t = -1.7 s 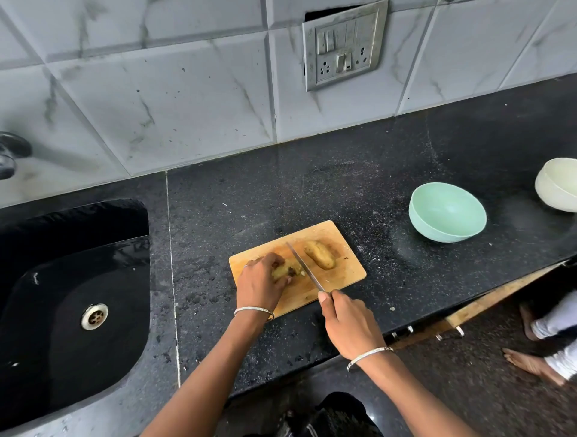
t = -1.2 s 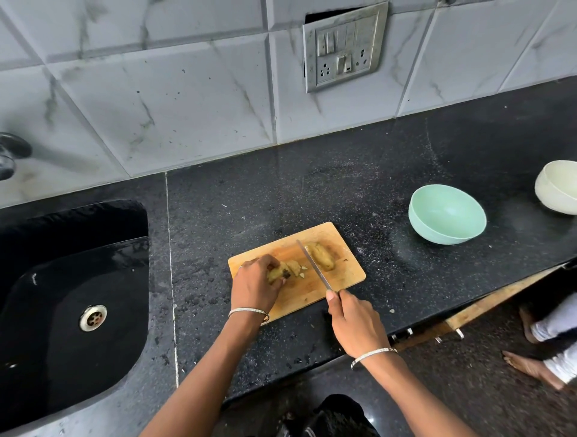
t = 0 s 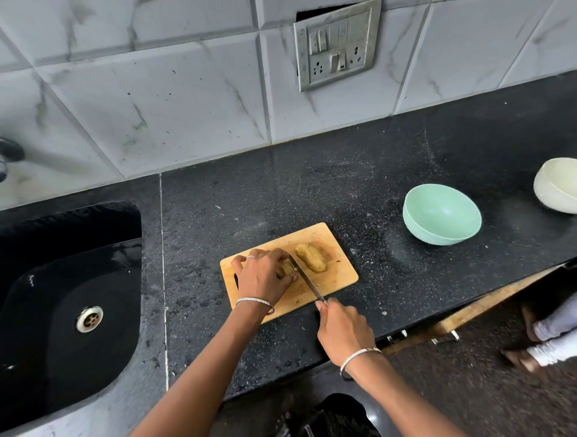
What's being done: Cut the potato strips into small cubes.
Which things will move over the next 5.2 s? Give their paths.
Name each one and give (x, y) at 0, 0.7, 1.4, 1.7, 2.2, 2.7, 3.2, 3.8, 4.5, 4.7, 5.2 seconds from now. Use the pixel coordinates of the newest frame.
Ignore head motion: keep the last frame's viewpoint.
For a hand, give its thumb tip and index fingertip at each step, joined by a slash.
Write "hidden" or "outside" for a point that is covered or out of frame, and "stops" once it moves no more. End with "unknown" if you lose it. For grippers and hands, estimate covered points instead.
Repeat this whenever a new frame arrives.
left hand: (296, 273)/(287, 255) (289, 269)/(282, 259) (288, 270)/(282, 259) (289, 270)/(282, 259) (293, 269)/(283, 257) (287, 260)/(289, 259) (289, 261)/(288, 258) (291, 260)/(289, 252) (287, 265)/(289, 262) (290, 263)/(289, 260) (294, 262)/(291, 260)
right hand: (319, 300)/(325, 311) (317, 295)/(322, 315) (315, 296)/(320, 316) (316, 299)/(324, 317) (318, 296)/(323, 315) (322, 293)/(324, 313) (322, 292)/(324, 311) (327, 293)/(328, 312) (317, 294)/(323, 304) (315, 298)/(324, 303) (331, 297)/(338, 309)

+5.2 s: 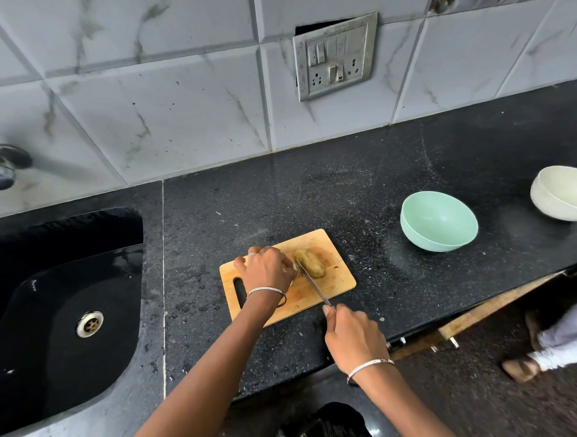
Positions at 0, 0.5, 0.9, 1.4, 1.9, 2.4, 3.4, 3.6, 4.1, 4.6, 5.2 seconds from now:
black-handled kitchen knife: (316, 287) (305, 282) (296, 286) (296, 285) (298, 285) (296, 288) (300, 282) stops
left hand: (292, 268)/(289, 266) (275, 266)/(273, 260) (283, 277)/(274, 266) (283, 277)/(275, 266) (283, 271)/(276, 264) (283, 270)/(276, 266) (285, 276)/(274, 265) (287, 274)/(276, 265) (288, 275)/(276, 264) (284, 276)/(273, 266) (272, 271)/(271, 265)
right hand: (328, 302)/(335, 314) (317, 298)/(323, 312) (308, 303)/(315, 320) (307, 304)/(313, 321) (308, 304)/(314, 319) (306, 306)/(311, 322) (310, 298)/(320, 306) (313, 296)/(323, 304) (313, 298)/(321, 305) (313, 301)/(318, 323) (311, 299)/(317, 315)

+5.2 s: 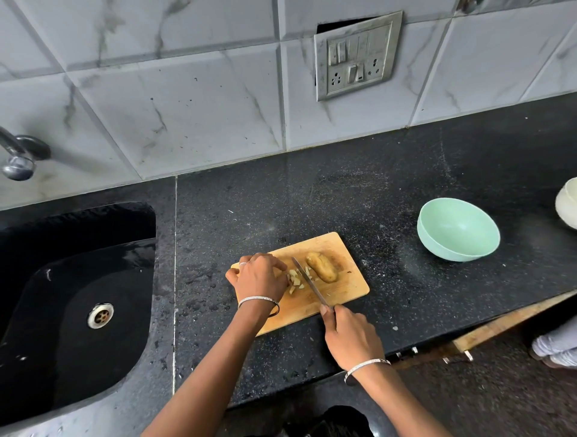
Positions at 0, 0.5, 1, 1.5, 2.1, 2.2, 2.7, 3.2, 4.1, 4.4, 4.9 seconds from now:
black-handled kitchen knife: (314, 287) (318, 289) (307, 287) (307, 292) (306, 286) (307, 284) (313, 286) (308, 284) (316, 281) (303, 298) (316, 287)
left hand: (285, 273)/(284, 267) (298, 268)/(290, 266) (290, 278)/(286, 268) (292, 273)/(290, 271) (288, 272)/(286, 270) (289, 272)/(286, 270) (295, 277)/(293, 263) (292, 274)/(293, 272) (287, 261)/(287, 265) (284, 261)/(278, 264) (286, 269)/(286, 262)
right hand: (324, 304)/(329, 320) (329, 307)/(329, 328) (318, 308)/(323, 320) (314, 310)/(320, 317) (314, 301)/(318, 319) (316, 299)/(320, 323) (322, 304)/(326, 317) (316, 301)/(321, 318) (325, 299)/(331, 319) (310, 311)/(316, 323) (322, 303)/(330, 317)

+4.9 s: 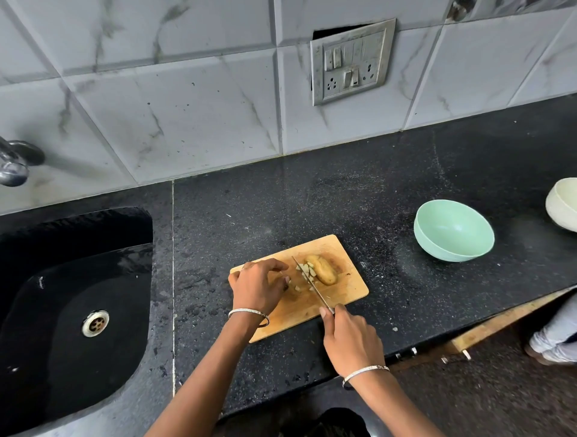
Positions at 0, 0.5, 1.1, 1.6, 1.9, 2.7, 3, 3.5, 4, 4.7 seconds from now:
black-handled kitchen knife: (316, 290) (330, 286) (325, 291) (322, 298) (329, 296) (311, 304) (310, 301) (304, 298) (301, 296) (295, 292)
potato half sliced into strips: (280, 284) hidden hidden (293, 285) (295, 286) (279, 281) (276, 282) (276, 285) stops
left hand: (286, 272)/(286, 265) (311, 277)/(305, 275) (292, 269)/(292, 274) (293, 282)/(297, 279) (303, 264)/(306, 267) (285, 285)/(283, 269) (284, 286)/(279, 270) (282, 292)/(282, 276) stops
right hand: (323, 306)/(331, 319) (339, 304)/(344, 316) (335, 311)/(343, 326) (332, 316)/(341, 332) (337, 315)/(341, 330) (320, 322)/(325, 333) (319, 317)/(326, 326) (310, 311)/(316, 324) (306, 308)/(312, 322) (301, 308)/(308, 325)

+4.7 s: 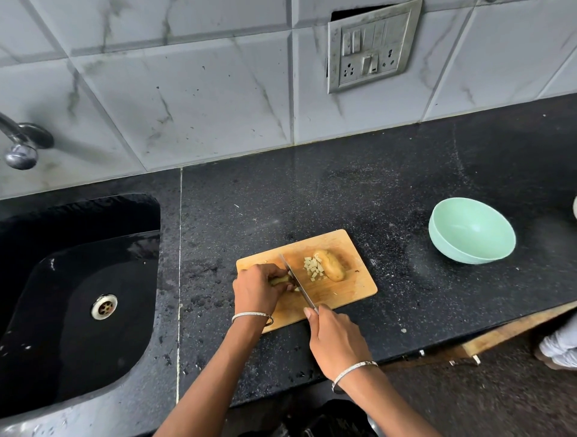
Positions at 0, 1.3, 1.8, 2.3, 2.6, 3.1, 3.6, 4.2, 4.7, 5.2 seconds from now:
black-handled kitchen knife: (302, 288) (300, 295) (301, 292) (303, 292) (306, 292) (306, 292) (311, 290) (315, 292) (314, 282) (309, 285)
right hand: (308, 306)/(314, 322) (306, 310)/(313, 323) (310, 304)/(314, 325) (312, 302)/(315, 333) (312, 302)/(315, 328) (313, 301)/(317, 327) (320, 300)/(325, 322) (325, 303)/(331, 327) (322, 300)/(324, 324) (317, 302)/(320, 318)

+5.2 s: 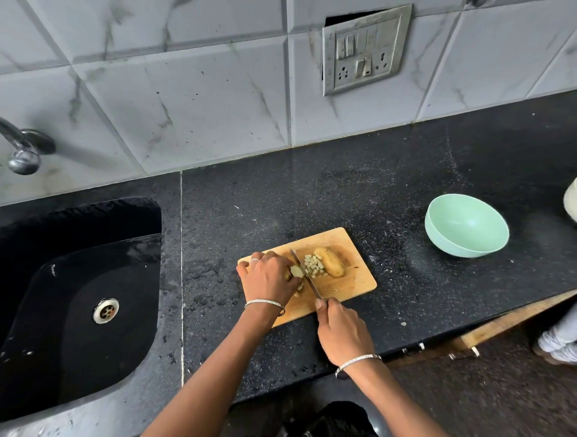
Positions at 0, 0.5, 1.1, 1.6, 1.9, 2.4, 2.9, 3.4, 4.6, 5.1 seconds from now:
black-handled kitchen knife: (310, 281) (310, 284) (314, 283) (305, 284) (303, 283) (317, 279) (314, 287) (321, 277) (323, 270) (301, 285)
left hand: (297, 274)/(292, 263) (296, 275)/(290, 264) (297, 275)/(290, 262) (294, 277)/(289, 263) (292, 277)/(289, 265) (294, 277)/(289, 262) (298, 287)/(295, 284) (296, 272)/(300, 265) (287, 267)/(288, 257) (282, 285)/(282, 271)
right hand: (319, 297)/(322, 313) (319, 301)/(324, 315) (326, 301)/(328, 316) (315, 300)/(320, 316) (311, 299)/(320, 307) (330, 295)/(334, 321) (325, 303)/(331, 312) (333, 295)/(335, 321) (336, 291)/(336, 316) (313, 301)/(319, 317)

